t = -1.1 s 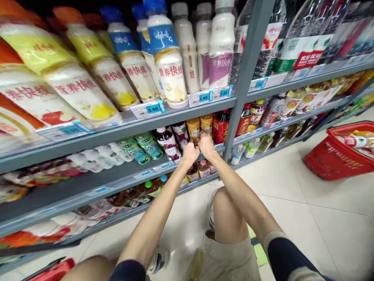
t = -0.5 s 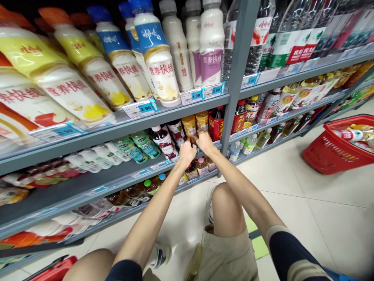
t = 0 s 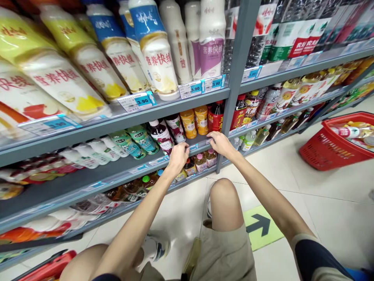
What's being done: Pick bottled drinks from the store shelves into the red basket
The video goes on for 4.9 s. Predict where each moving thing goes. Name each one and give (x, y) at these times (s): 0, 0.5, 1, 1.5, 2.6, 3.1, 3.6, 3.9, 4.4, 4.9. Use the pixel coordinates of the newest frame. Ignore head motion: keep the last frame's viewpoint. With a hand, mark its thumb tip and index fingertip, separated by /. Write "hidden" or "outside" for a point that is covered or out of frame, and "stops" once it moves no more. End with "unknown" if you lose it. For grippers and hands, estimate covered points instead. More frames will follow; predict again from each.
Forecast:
orange juice bottle with white cap: hidden hidden hidden hidden hidden hidden hidden hidden outside (69, 217)
left hand: (188, 148)/(189, 147) (186, 149)/(188, 149) (187, 149)/(189, 150) (203, 143)/(203, 141) (197, 140)/(192, 135) outside/(60, 265) outside outside/(47, 275) outside outside/(46, 184)
right hand: (212, 139)/(206, 136) (214, 138)/(211, 135) (195, 147)/(195, 145) (214, 139)/(213, 137) unknown

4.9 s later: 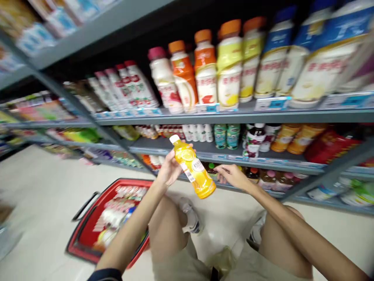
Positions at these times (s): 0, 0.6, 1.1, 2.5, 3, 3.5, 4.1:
orange juice bottle with white cap: (193, 168) (239, 157) (240, 154) (299, 142) (287, 141) (299, 142) (307, 143)
left hand: (175, 146)/(187, 142) (230, 151)/(229, 150) (232, 152)/(230, 154) (287, 151)/(288, 146) (278, 156)/(279, 152) (286, 155)/(287, 154) (294, 155)/(295, 156)
right hand: (215, 168)/(213, 173) (247, 153)/(241, 164) (247, 153)/(239, 154) (296, 152)/(304, 140) (285, 155)/(290, 149) (296, 157)/(300, 153) (308, 158)/(310, 156)

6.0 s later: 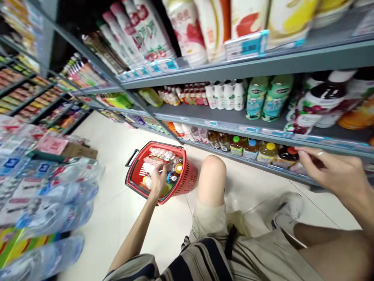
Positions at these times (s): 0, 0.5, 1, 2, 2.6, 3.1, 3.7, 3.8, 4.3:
orange juice bottle with white cap: hidden hidden (162, 159) (300, 136) (316, 131) (313, 136) (308, 135) (312, 137) (327, 143)
left hand: (168, 166)/(170, 165) (181, 172)/(182, 163) (164, 163)/(161, 156) (295, 130)/(292, 114) (298, 139)/(301, 131) (293, 138)/(300, 134) (299, 147)/(300, 145) (305, 152)/(303, 145) (305, 154)/(308, 144)
right hand: (305, 155)/(299, 147) (255, 154)/(254, 153) (255, 155)/(252, 155) (283, 152)/(287, 144) (312, 143)/(323, 130) (290, 147)/(325, 140) (298, 150)/(320, 137) (306, 151)/(326, 136) (300, 158)/(325, 139)

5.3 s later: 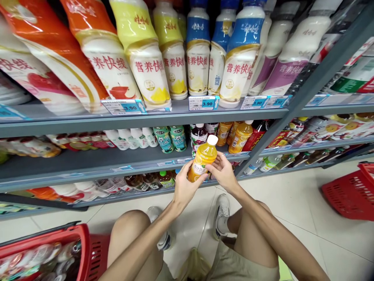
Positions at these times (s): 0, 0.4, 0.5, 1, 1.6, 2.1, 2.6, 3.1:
orange juice bottle with white cap: (203, 159) (209, 157) (214, 152) (233, 138) (232, 136) (230, 136) stops
left hand: (204, 172)/(197, 160) (207, 170)/(204, 160) (210, 164)/(208, 155) (224, 148)/(224, 141) (223, 146)/(222, 140) (226, 147)/(222, 140) (221, 161)/(219, 151) (90, 244)/(94, 235)
right hand: (206, 165)/(211, 152) (210, 168)/(214, 149) (215, 164)/(219, 145) (233, 147)/(235, 136) (242, 145)/(243, 143) (241, 147)/(244, 144) (233, 149)/(231, 154) (209, 170)/(208, 173)

